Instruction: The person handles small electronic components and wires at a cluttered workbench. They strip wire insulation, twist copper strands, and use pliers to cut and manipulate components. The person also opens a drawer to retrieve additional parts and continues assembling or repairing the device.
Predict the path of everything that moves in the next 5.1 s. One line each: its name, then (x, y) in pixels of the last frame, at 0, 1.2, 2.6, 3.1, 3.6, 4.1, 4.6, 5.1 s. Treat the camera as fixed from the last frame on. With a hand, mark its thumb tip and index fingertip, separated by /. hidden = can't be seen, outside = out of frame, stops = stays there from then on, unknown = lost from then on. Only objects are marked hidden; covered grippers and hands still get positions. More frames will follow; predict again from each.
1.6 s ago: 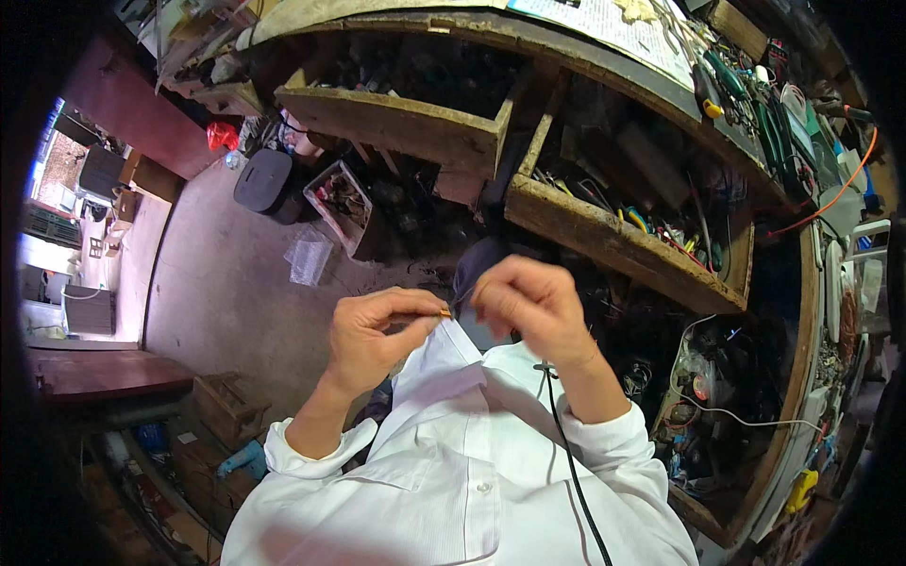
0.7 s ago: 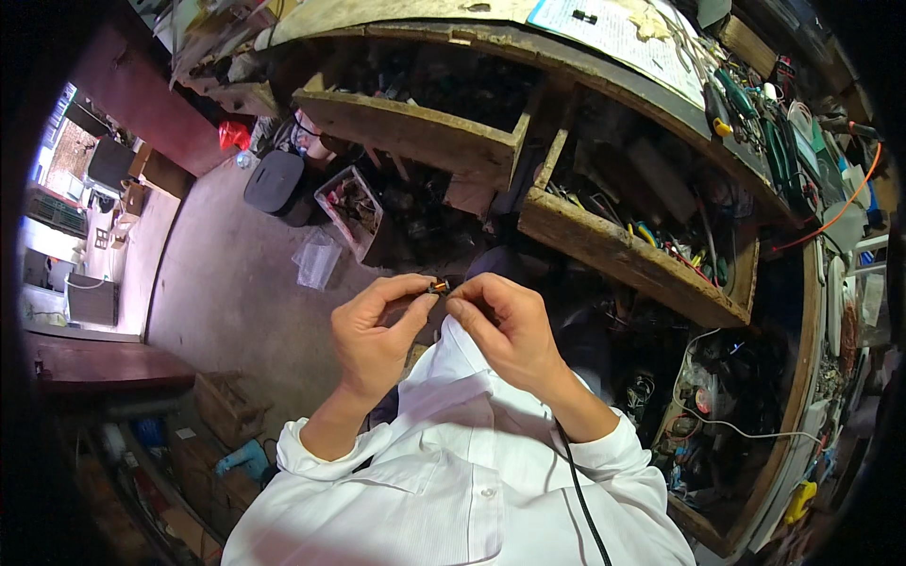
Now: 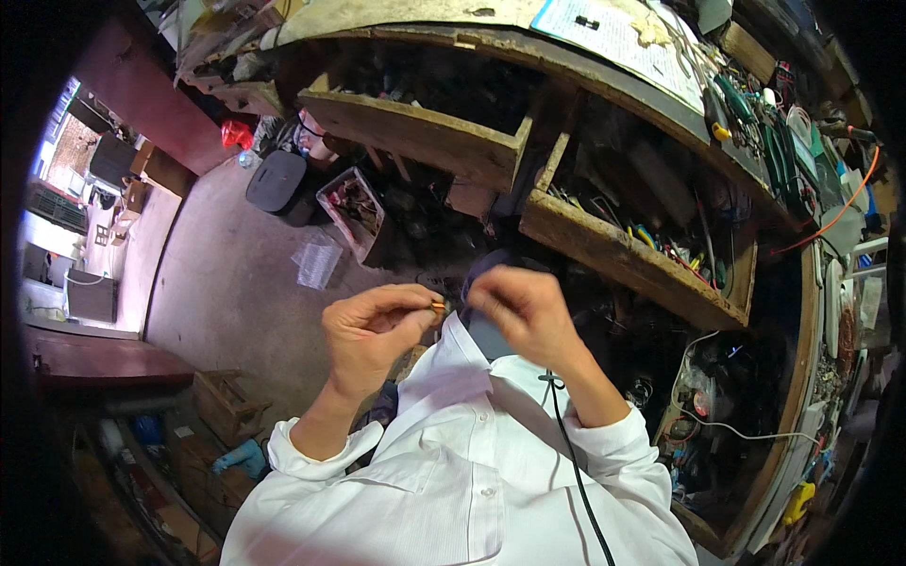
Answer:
small black coil bobbin: (439, 306) (415, 296) (408, 295) (417, 299) (430, 316) (415, 324) (396, 302) (410, 318)
left hand: (425, 318)/(427, 296) (408, 315)/(411, 300) (395, 308)/(396, 292) (403, 311)/(402, 293) (416, 324)/(419, 310) (400, 326)/(403, 310) (383, 314)/(382, 296) (395, 329)/(399, 315)
right hand: (477, 301)/(479, 297) (445, 333)/(452, 326) (445, 332)/(449, 324) (438, 314)/(423, 279) (435, 299)/(452, 294) (444, 285)/(449, 283) (437, 310)/(423, 278) (432, 287)/(435, 278)

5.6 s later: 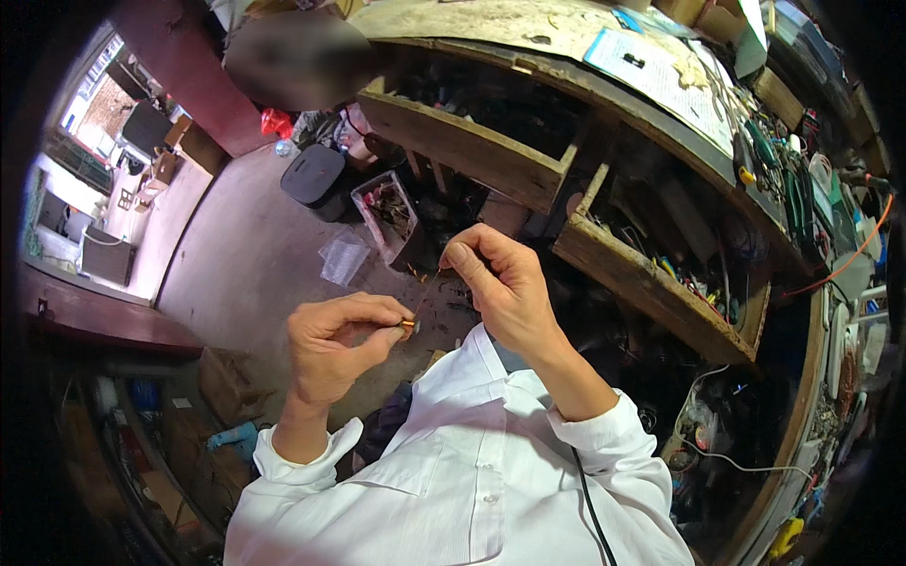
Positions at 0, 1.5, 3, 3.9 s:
small black coil bobbin: (409, 325) (369, 310) (371, 287) (417, 296)
thin copper wire: (428, 290) hidden (381, 311) hidden
left hand: (391, 330)/(396, 312) (359, 327)/(355, 310) (364, 301)/(363, 285) (413, 305)/(412, 278)
right hand: (448, 260)/(445, 266) (403, 320)/(396, 300) (410, 341)/(403, 331) (426, 305)/(430, 297)

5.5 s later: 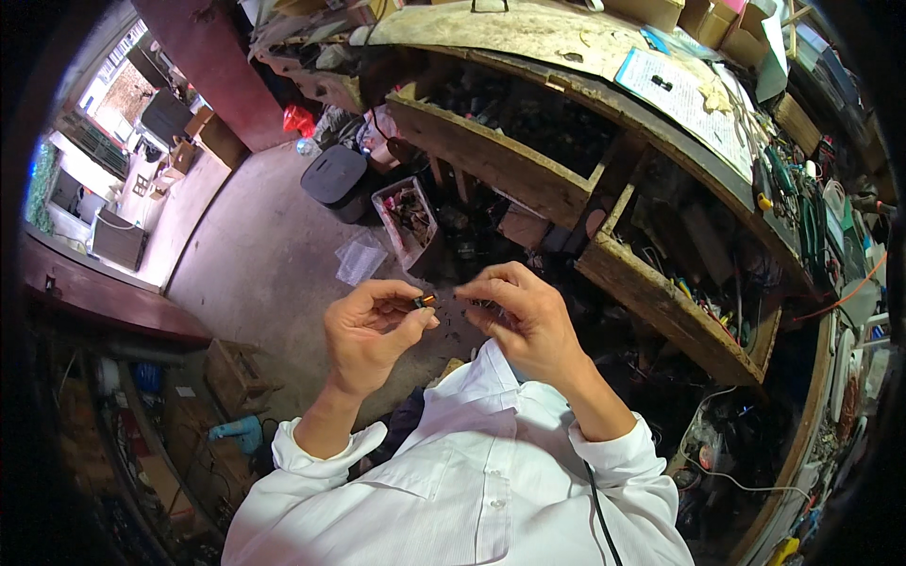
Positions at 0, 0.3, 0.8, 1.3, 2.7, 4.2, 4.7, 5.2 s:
small black coil bobbin: (425, 301) (444, 313) (456, 333) (428, 316) (459, 301) (454, 292) (460, 315) (463, 324)
thin copper wire: (456, 301) (461, 305) (469, 312) hidden (476, 301) hidden (470, 312) (478, 312)
left hand: (422, 314)/(417, 292) (434, 324)/(437, 310) (444, 338)/(447, 318) (427, 332)/(425, 309) (453, 314)/(455, 293) (447, 306)/(444, 285) (453, 329)/(458, 311) (455, 331)/(457, 310)
right hand: (474, 313)/(471, 289) (461, 314)/(471, 302) (472, 297)/(478, 293) (473, 314)/(469, 302) (490, 295)/(489, 294) (463, 308)/(456, 281) (477, 312)/(489, 303) (485, 293)/(492, 290)

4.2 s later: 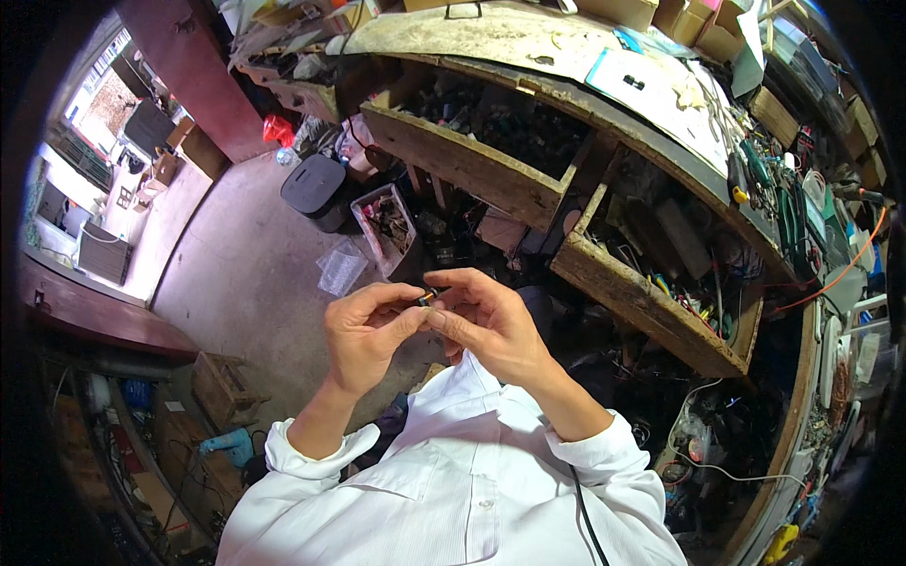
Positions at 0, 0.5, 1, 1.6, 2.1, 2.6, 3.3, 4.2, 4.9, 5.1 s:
small black coil bobbin: (428, 297) (435, 319) (438, 328) (437, 296) (444, 304) (439, 305) (434, 295) (429, 321) (418, 292) (444, 332)
thin copper wire: hidden (444, 316) (452, 316) hidden hidden (454, 298) hidden (442, 310) (429, 308) (455, 317)
left hand: (422, 311)/(418, 291) (429, 333)/(433, 316) (430, 336)/(432, 315) (426, 305)/(427, 286) (433, 314)/(435, 302) (427, 314)/(432, 304) (422, 309)/(423, 297) (421, 328)/(422, 315) (414, 310)/(416, 294) (431, 336)/(434, 323)
right hand: (437, 313)/(429, 287) (450, 316)/(462, 307) (457, 297)/(465, 294) (449, 316)/(451, 290) (461, 317)/(467, 306) (468, 310)/(474, 305) (443, 327)/(444, 317) (467, 313)/(456, 295) (451, 337)/(447, 323) (466, 311)/(471, 303)

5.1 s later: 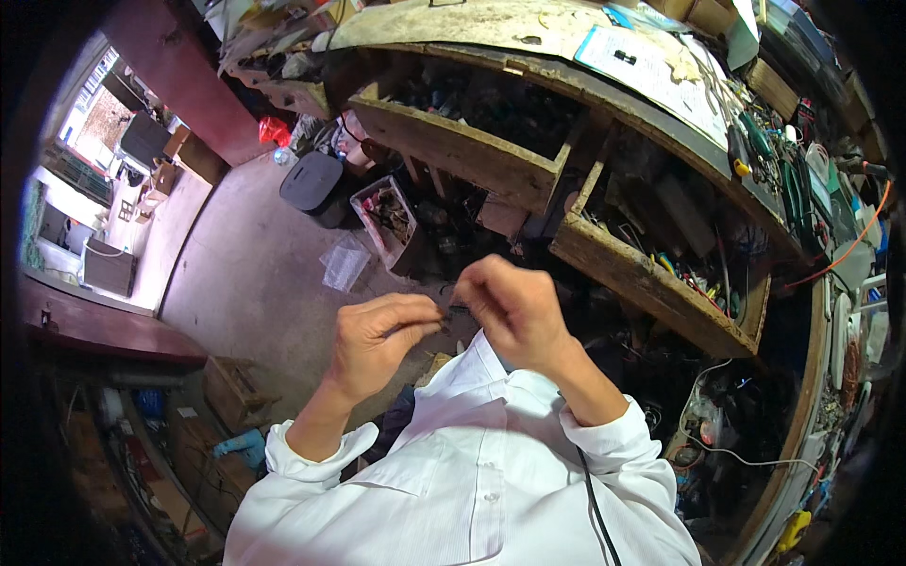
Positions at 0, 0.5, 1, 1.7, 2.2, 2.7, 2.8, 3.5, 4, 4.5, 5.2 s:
small black coil bobbin: (442, 320) (444, 325) (427, 294) (449, 336) (443, 326) (426, 299) (434, 308) (432, 321) (439, 317) (453, 329) (468, 336)
thin copper wire: (452, 304) (465, 296) (460, 302) (453, 310) (464, 296) (440, 323) (455, 304) (440, 311) (446, 315) hidden hidden
left hand: (429, 324)/(431, 312) (424, 325)/(429, 313) (411, 302)/(410, 288) (426, 330)/(432, 317) (422, 328)/(430, 318) (414, 304)/(416, 291) (419, 315)/(422, 303) (415, 320)/(426, 308) (438, 331)/(444, 303) (451, 340)/(453, 328) (460, 343)/(455, 366)
right hand: (462, 298)/(467, 289) (487, 279)/(491, 275) (438, 313)/(431, 300) (460, 295)/(464, 293) (485, 275)/(484, 274) (469, 343)/(468, 331) (480, 302)/(480, 295) (449, 324)/(448, 302) (454, 325)/(464, 334) (454, 344)/(469, 367) (480, 330)/(505, 356)

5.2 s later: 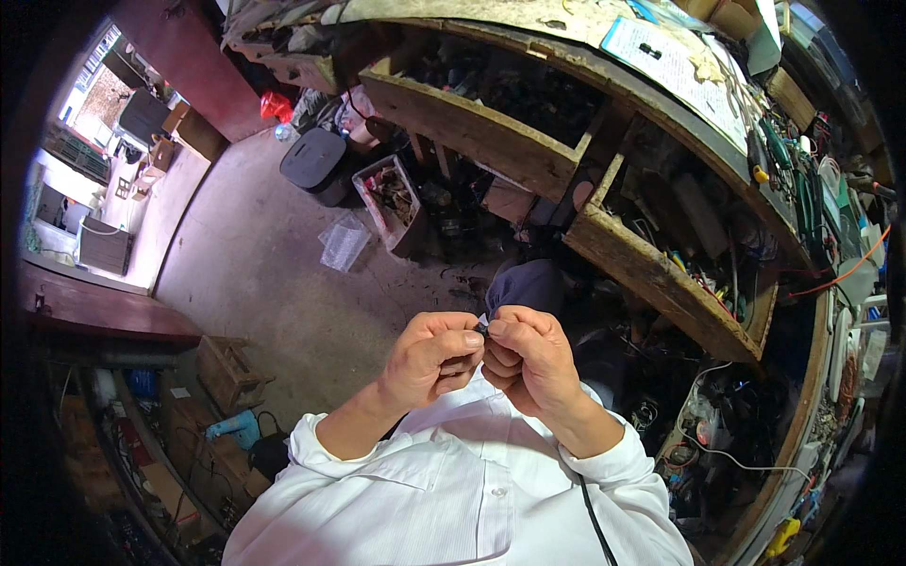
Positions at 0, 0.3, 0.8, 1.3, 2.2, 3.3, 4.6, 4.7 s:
small black coil bobbin: (481, 328) (464, 334) (409, 228) hidden hidden hidden hidden hidden
thin copper wire: hidden hidden hidden (589, 284) (375, 141) hidden (426, 250) (421, 252)
left hand: (473, 335)/(466, 359) (456, 335)/(446, 365) (407, 233)/(408, 222) (520, 325)/(521, 334) (321, 124)/(358, 131) (489, 175)/(515, 186) (419, 270)/(426, 294) (414, 272)/(422, 294)
right hand: (495, 323)/(519, 351) (537, 309)/(558, 338) (555, 285)/(572, 309) (655, 209)/(652, 246) (574, 250)/(577, 243) (725, 86)/(724, 76) (706, 96)/(713, 85) (712, 98)/(714, 93)

